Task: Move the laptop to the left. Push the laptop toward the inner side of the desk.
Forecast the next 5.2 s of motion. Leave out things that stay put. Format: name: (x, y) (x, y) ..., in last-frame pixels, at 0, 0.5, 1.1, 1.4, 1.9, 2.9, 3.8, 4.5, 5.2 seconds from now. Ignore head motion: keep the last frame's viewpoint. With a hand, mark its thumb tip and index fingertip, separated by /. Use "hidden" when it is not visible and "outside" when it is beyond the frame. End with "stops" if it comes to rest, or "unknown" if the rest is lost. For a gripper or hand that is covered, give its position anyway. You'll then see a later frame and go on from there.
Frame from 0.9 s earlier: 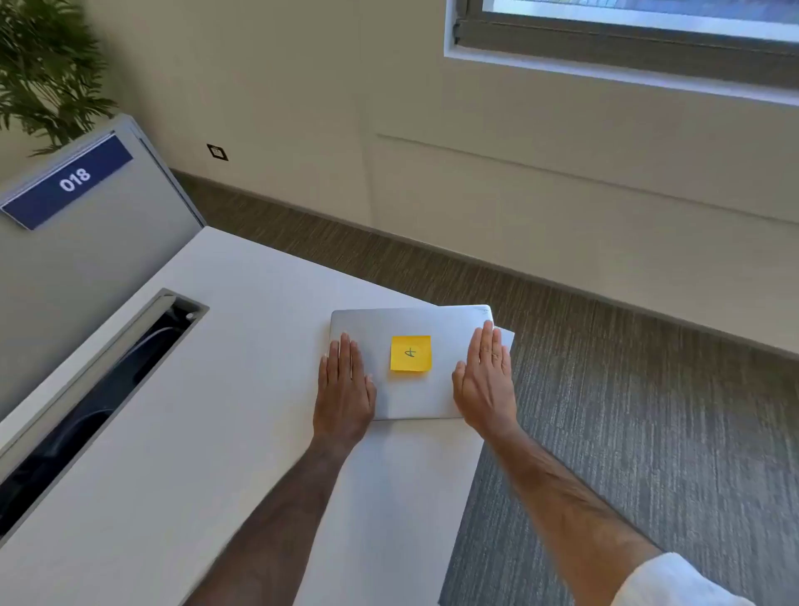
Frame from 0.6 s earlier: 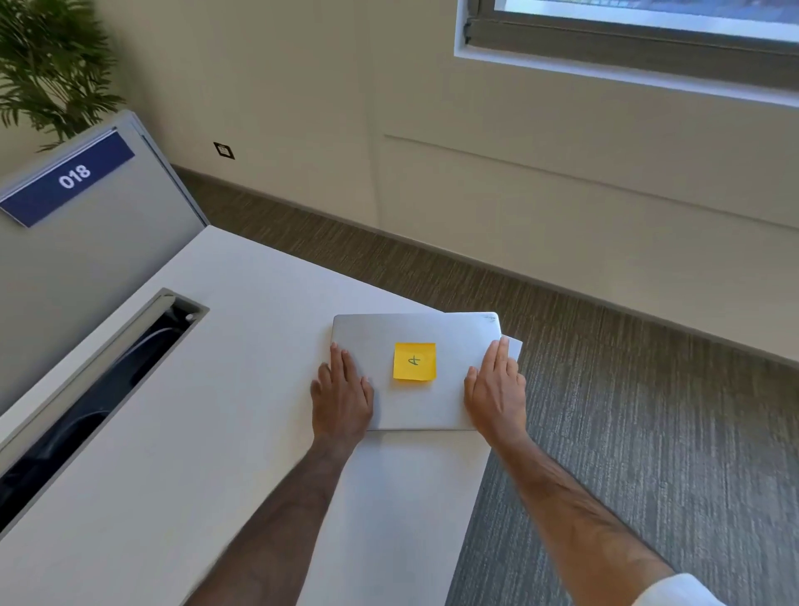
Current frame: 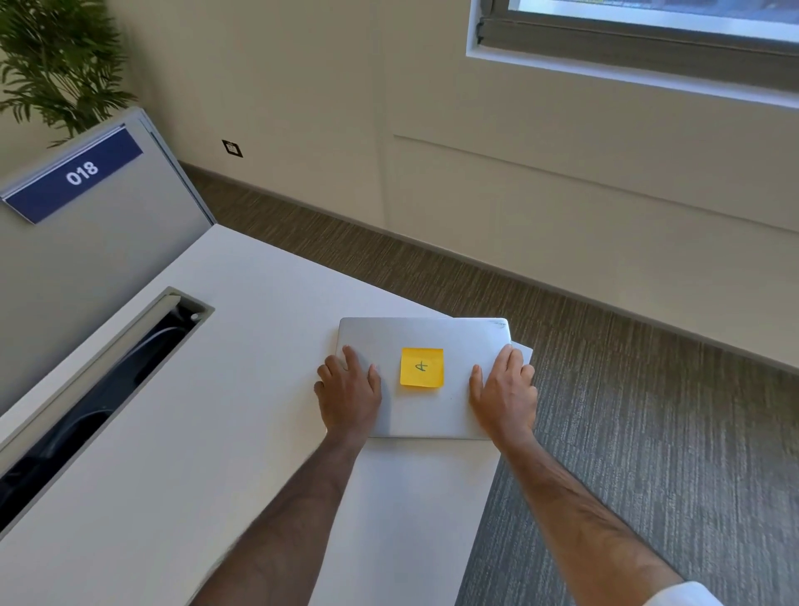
silver laptop with yellow sticky note: (422, 376) (423, 379) (411, 381) (390, 394) (317, 451) outside outside stops
left hand: (373, 372)/(346, 361) (365, 357)/(339, 355) (350, 357)/(327, 355) (323, 368)/(299, 366) (233, 435)/(210, 435) outside outside outside outside
right hand: (478, 373)/(512, 358) (476, 367)/(511, 354) (465, 364)/(502, 348) (446, 377)/(482, 360) (377, 424)/(418, 398) (194, 552)/(249, 497) outside/(138, 587) outside/(132, 605) outside/(131, 597)

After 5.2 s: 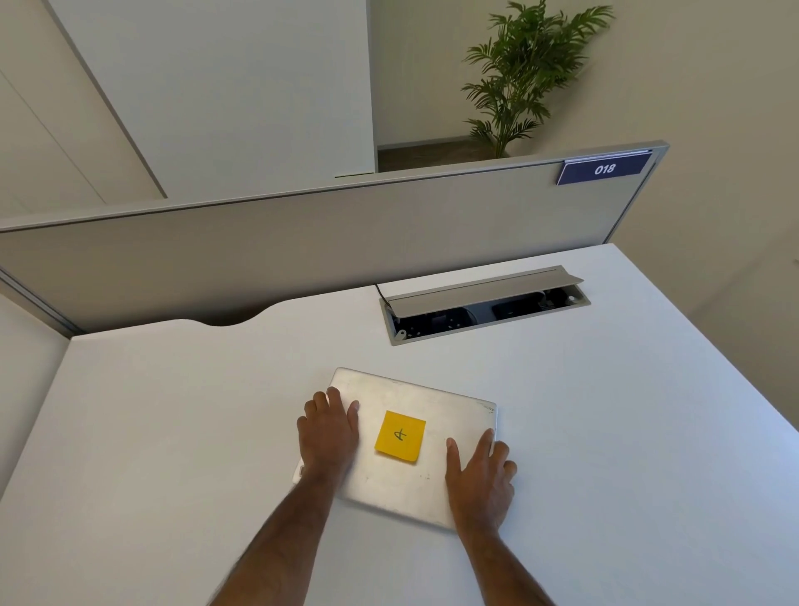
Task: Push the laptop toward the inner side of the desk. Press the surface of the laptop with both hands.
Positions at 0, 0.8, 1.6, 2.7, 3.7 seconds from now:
left hand: (353, 408)/(331, 409) (350, 410)/(329, 412) (334, 422)/(313, 423) (322, 453)/(304, 454) (374, 441)/(353, 416)
right hand: (451, 445)/(489, 441) (439, 446)/(487, 444) (431, 432)/(474, 420) (421, 433)/(457, 411) (392, 435)/(396, 399)

